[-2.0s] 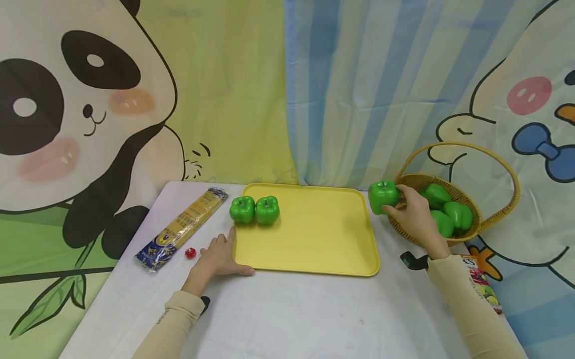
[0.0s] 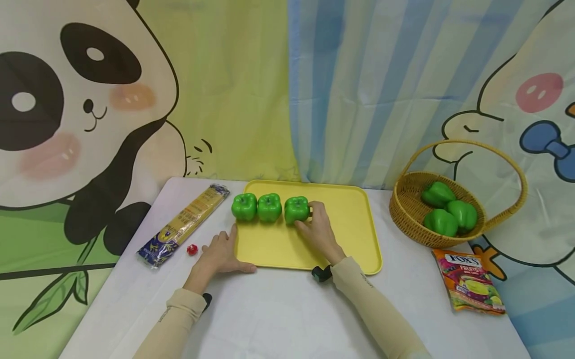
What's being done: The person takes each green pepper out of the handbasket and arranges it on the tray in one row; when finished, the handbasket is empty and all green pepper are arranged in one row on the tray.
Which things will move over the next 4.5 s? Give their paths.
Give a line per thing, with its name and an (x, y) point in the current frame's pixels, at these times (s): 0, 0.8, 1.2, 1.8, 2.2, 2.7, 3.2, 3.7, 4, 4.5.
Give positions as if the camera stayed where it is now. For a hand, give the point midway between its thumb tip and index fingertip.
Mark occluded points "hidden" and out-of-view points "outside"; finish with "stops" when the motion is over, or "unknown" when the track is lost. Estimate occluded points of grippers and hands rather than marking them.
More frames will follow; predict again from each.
right hand: (300, 214) (297, 213) (297, 212) (300, 212) (317, 213) (359, 207) (405, 203) (434, 205) (444, 206) (449, 207)

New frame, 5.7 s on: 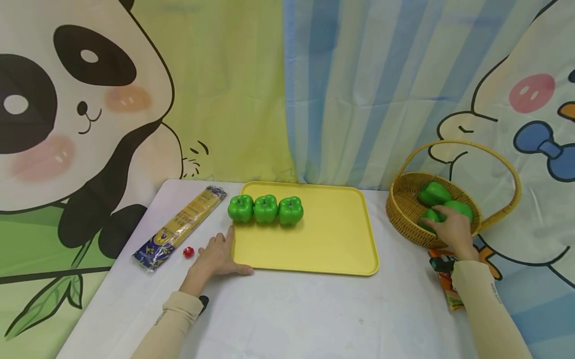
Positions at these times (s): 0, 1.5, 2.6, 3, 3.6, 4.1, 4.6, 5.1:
green bell pepper: (433, 220) (420, 204) (385, 201) (373, 201) (341, 206) (328, 211) (323, 213) (318, 213)
right hand: (427, 215) (423, 196) (388, 197) (375, 200) (341, 208) (330, 212) (325, 213) (319, 212)

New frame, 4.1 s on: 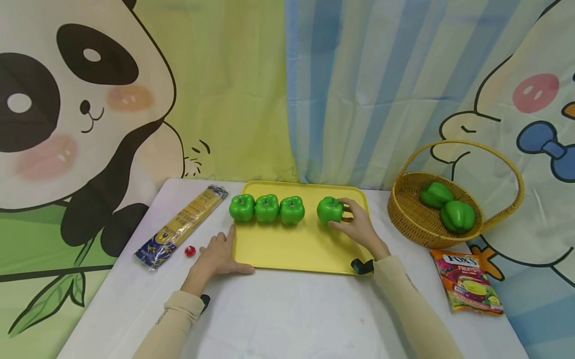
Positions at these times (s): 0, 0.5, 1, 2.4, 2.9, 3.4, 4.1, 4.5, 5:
green bell pepper: (330, 210) (325, 213) (319, 212) stops
right hand: (331, 212) (326, 213) (320, 211) (322, 212) (337, 213) (373, 206) (426, 191) (448, 183) (458, 184)

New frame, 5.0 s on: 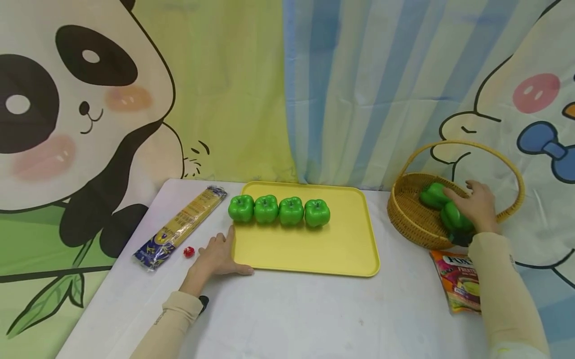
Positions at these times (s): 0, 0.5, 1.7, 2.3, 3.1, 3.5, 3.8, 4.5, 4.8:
green bell pepper: (456, 217) (456, 215) (454, 215) (452, 214) (449, 205) (443, 192) (435, 188) (414, 184) (409, 185)
right hand: (458, 185) (461, 188) (451, 203) (447, 209) (445, 199) (443, 184) (435, 181) (413, 178) (408, 179)

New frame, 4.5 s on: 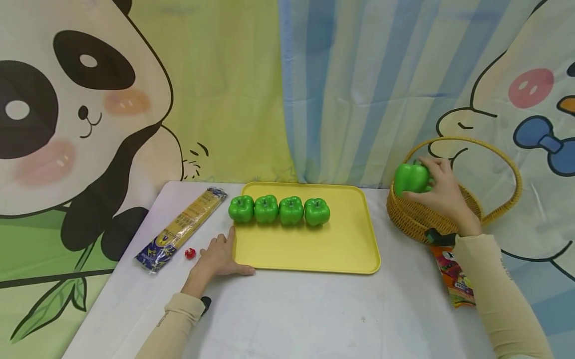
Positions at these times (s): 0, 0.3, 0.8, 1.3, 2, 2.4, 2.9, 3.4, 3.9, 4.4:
green bell pepper: (411, 181) (408, 181) (396, 185) (378, 192) (353, 205) (348, 210) (345, 215) stops
right hand: (411, 175) (407, 176) (395, 181) (375, 190) (350, 205) (345, 210) (341, 213) stops

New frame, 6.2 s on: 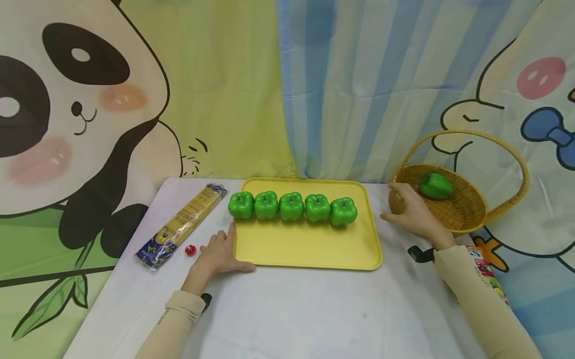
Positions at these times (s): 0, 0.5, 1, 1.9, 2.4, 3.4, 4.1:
right hand: (384, 200) (408, 177) (419, 172) (427, 170) (427, 171) (432, 183) (435, 179)

